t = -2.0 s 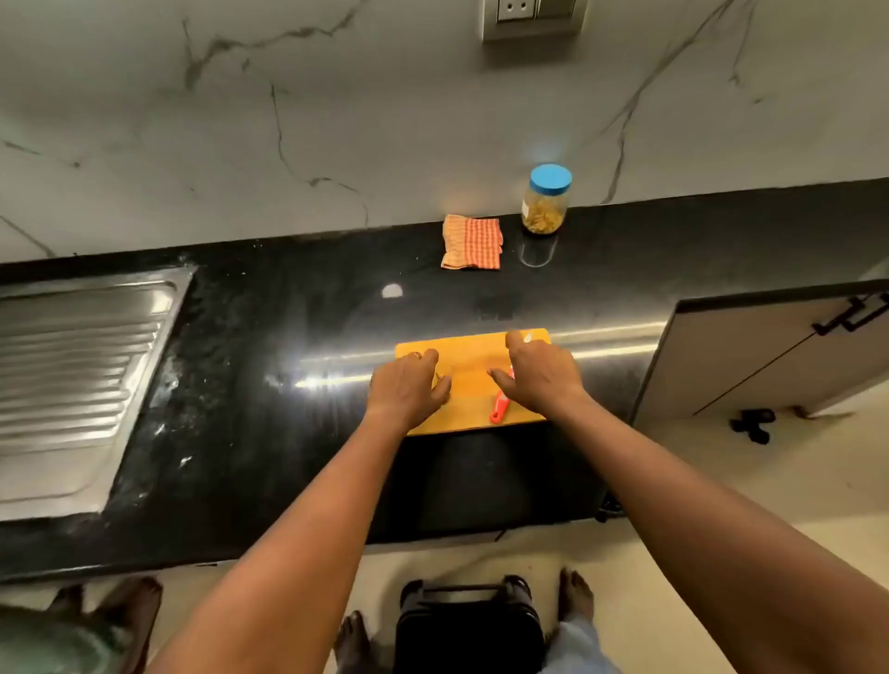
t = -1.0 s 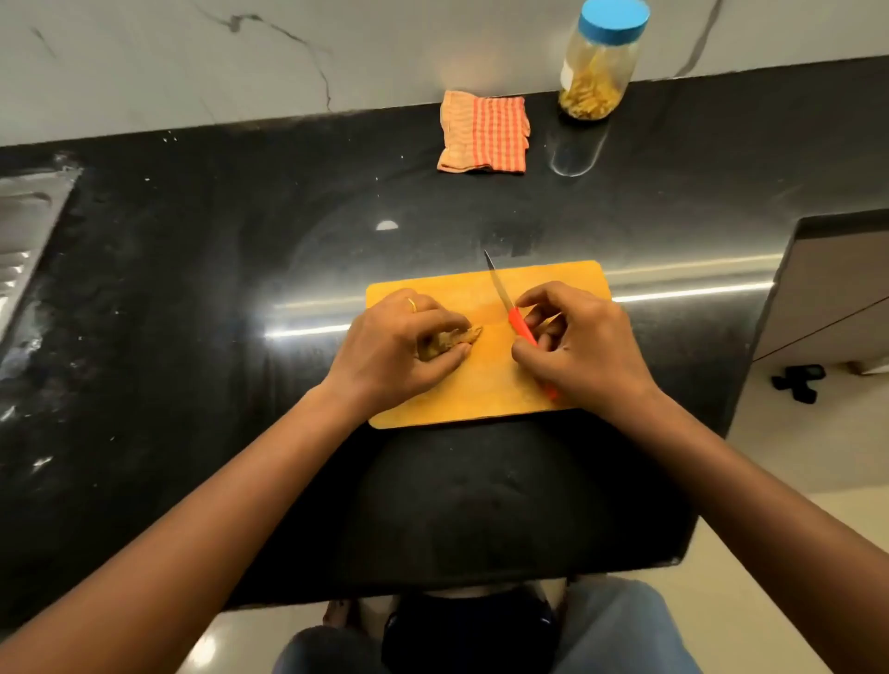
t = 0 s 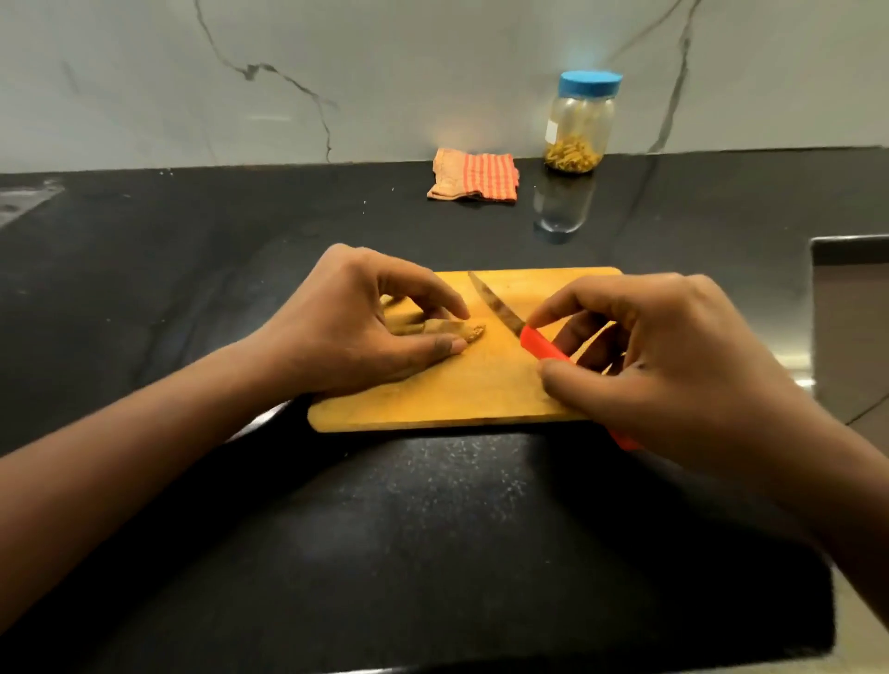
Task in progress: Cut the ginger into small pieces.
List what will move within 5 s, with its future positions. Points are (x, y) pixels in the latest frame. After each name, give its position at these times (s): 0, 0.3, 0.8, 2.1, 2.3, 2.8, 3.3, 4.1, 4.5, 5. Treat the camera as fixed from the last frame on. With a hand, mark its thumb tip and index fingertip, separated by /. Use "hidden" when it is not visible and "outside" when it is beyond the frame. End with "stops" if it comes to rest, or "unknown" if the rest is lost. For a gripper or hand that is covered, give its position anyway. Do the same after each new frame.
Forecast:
red-handled knife: (536, 345) (520, 347) (515, 344) (487, 402) (456, 417) (530, 361) (543, 344) (552, 347) (553, 344) (537, 343)
ginger root: (453, 331) (454, 330) (456, 326) (432, 297) (429, 309) (448, 313) (454, 315) (454, 315) (459, 307) (459, 308)
small ginger nub: hidden hidden hidden (396, 336) (396, 336) (396, 336) (401, 353) (366, 389) stops
left hand: (467, 341)/(472, 316) (464, 337)/(474, 317) (462, 337)/(481, 318) (430, 303)/(440, 276) (430, 316)/(441, 289) (434, 312)/(444, 286) (414, 351)/(419, 336) (390, 334)/(415, 307) (482, 320)/(497, 305) (480, 321)/(489, 311)
right hand: (539, 375)/(525, 339) (522, 388)/(513, 362) (532, 393)/(509, 368) (512, 462)/(495, 433) (493, 474)/(470, 451) (568, 414)/(541, 377) (566, 386)/(547, 351) (570, 387)/(556, 353) (563, 393)/(544, 362) (548, 397)/(526, 369)

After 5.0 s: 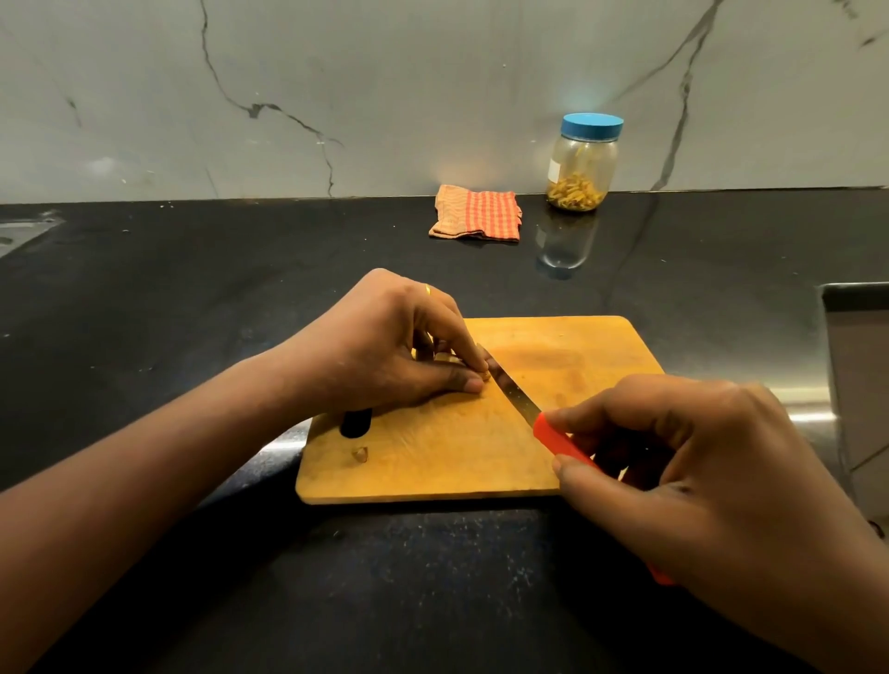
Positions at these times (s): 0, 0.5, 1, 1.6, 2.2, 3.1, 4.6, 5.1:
red-handled knife: (546, 431) (529, 423) (560, 442) (538, 439) (519, 434) (550, 456) (503, 429) (525, 457)
left hand: (483, 381)/(492, 368) (483, 383)/(492, 367) (456, 385)/(482, 367) (454, 379)/(474, 357) stops
right hand: (558, 484)/(533, 446) (532, 458)/(520, 440) (574, 497)/(549, 463) (548, 489)/(526, 451) (522, 474)/(504, 446) (557, 504)/(541, 469) (492, 454)/(478, 412) (531, 499)/(507, 462)

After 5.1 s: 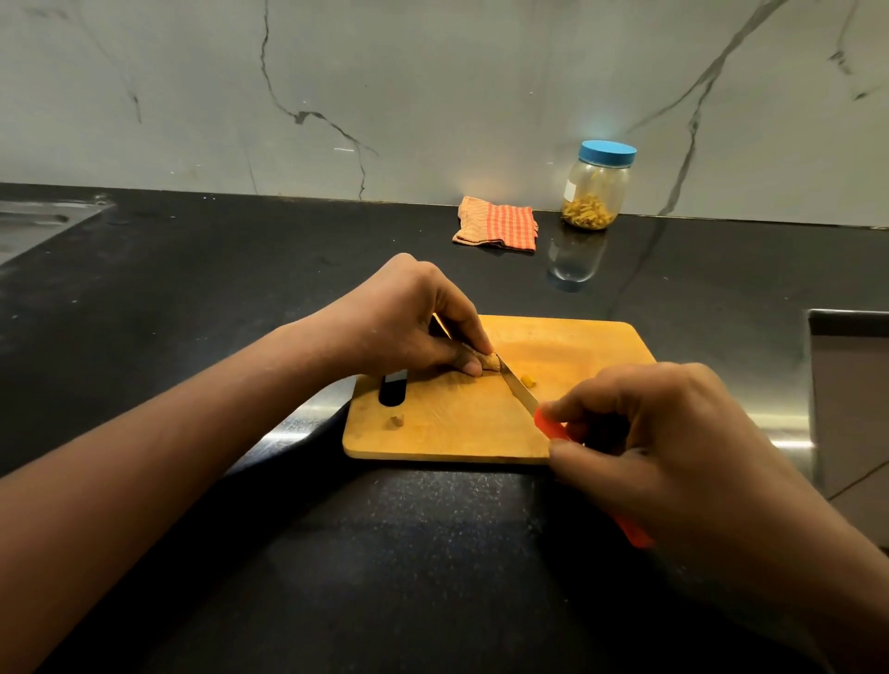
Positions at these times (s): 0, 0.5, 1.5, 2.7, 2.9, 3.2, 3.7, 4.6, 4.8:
red-handled knife: (546, 421) (548, 417) (520, 400) (536, 410) (534, 411) (520, 407) (512, 400) (532, 408) (529, 408)
right hand: (551, 453)/(529, 427) (552, 453)/(534, 422) (511, 418)/(498, 389) (537, 447)/(517, 402) (535, 447)/(513, 407) (507, 427)/(497, 402) (495, 411)/(485, 382) (529, 439)/(512, 404) (530, 438)/(512, 403)

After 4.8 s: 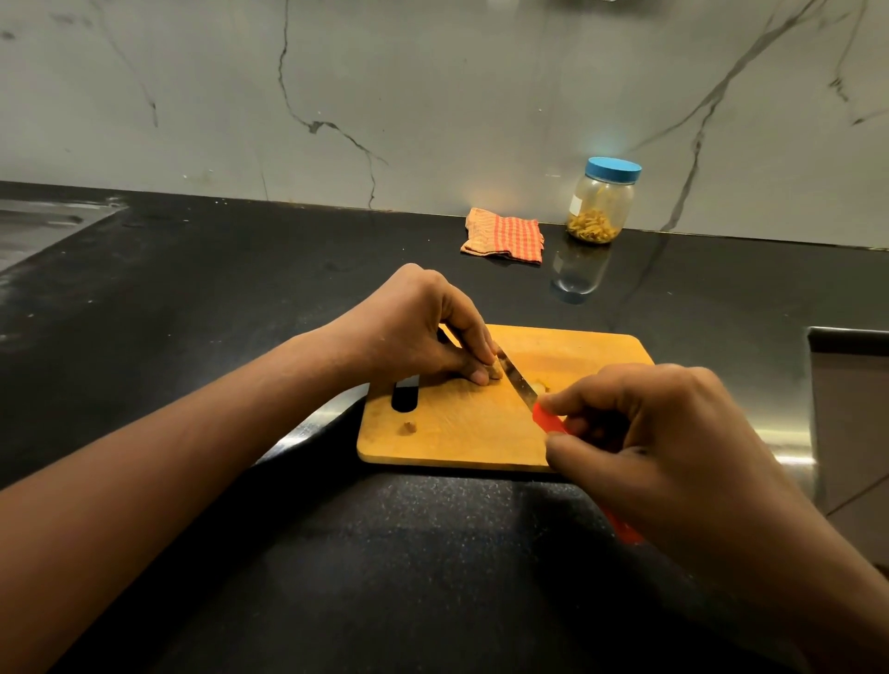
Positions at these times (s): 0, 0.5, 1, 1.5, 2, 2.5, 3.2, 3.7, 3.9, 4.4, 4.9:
red-handled knife: (543, 417) (528, 412) (523, 413) (560, 405) (536, 416) (530, 421) (531, 424) (558, 398) (538, 414) (526, 412) (507, 406)
right hand: (545, 446)/(526, 411) (525, 437)/(509, 406) (517, 432)/(502, 407) (564, 437)/(546, 403) (538, 445)/(521, 414) (531, 449)/(512, 421) (521, 445)/(508, 412) (558, 425)/(543, 396) (537, 440)/(526, 414) (517, 441)/(504, 412) (496, 421)/(482, 395)

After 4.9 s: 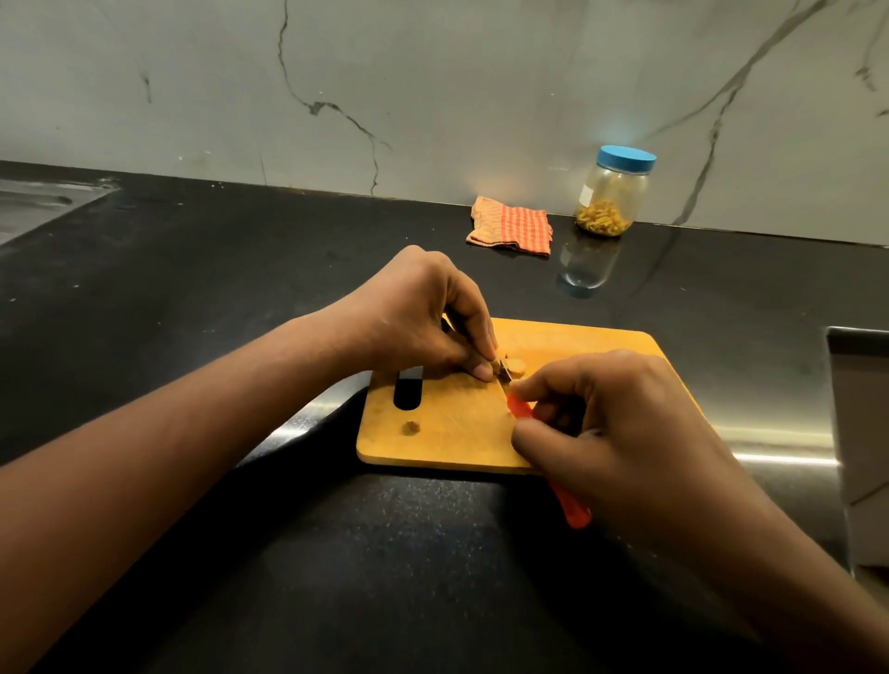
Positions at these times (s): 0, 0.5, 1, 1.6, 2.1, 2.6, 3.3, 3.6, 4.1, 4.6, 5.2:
red-handled knife: (518, 406) (545, 409) (536, 414) (531, 414) (508, 400) (542, 422) (534, 412) (531, 417) (523, 416) (522, 427) (504, 405)
right hand: (507, 422)/(491, 394) (543, 440)/(528, 411) (533, 449)/(516, 415) (515, 444)/(501, 409) (500, 405)/(485, 379) (540, 448)/(523, 417) (529, 447)/(514, 409) (524, 455)/(508, 414) (507, 442)/(496, 402) (506, 458)/(491, 420) (499, 410)/(481, 388)

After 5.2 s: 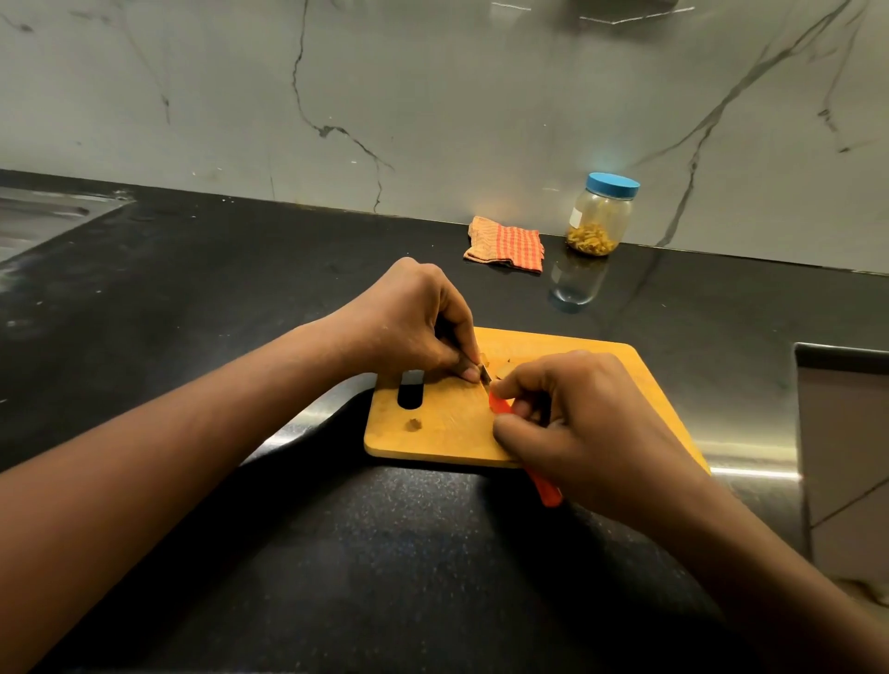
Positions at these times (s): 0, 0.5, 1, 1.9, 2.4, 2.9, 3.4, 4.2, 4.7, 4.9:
red-handled knife: (499, 404) (534, 418) (521, 405) (514, 410) (513, 404) (513, 404) (509, 400) (508, 405) (499, 398) (508, 422)
right hand: (493, 408)/(478, 389) (536, 435)/(516, 411) (519, 423)/(507, 393) (510, 435)/(498, 398) (506, 428)/(492, 395) (507, 426)/(496, 393) (499, 419)/(490, 390) (498, 427)/(490, 397) (483, 402)/(475, 374) (493, 436)/(482, 406)

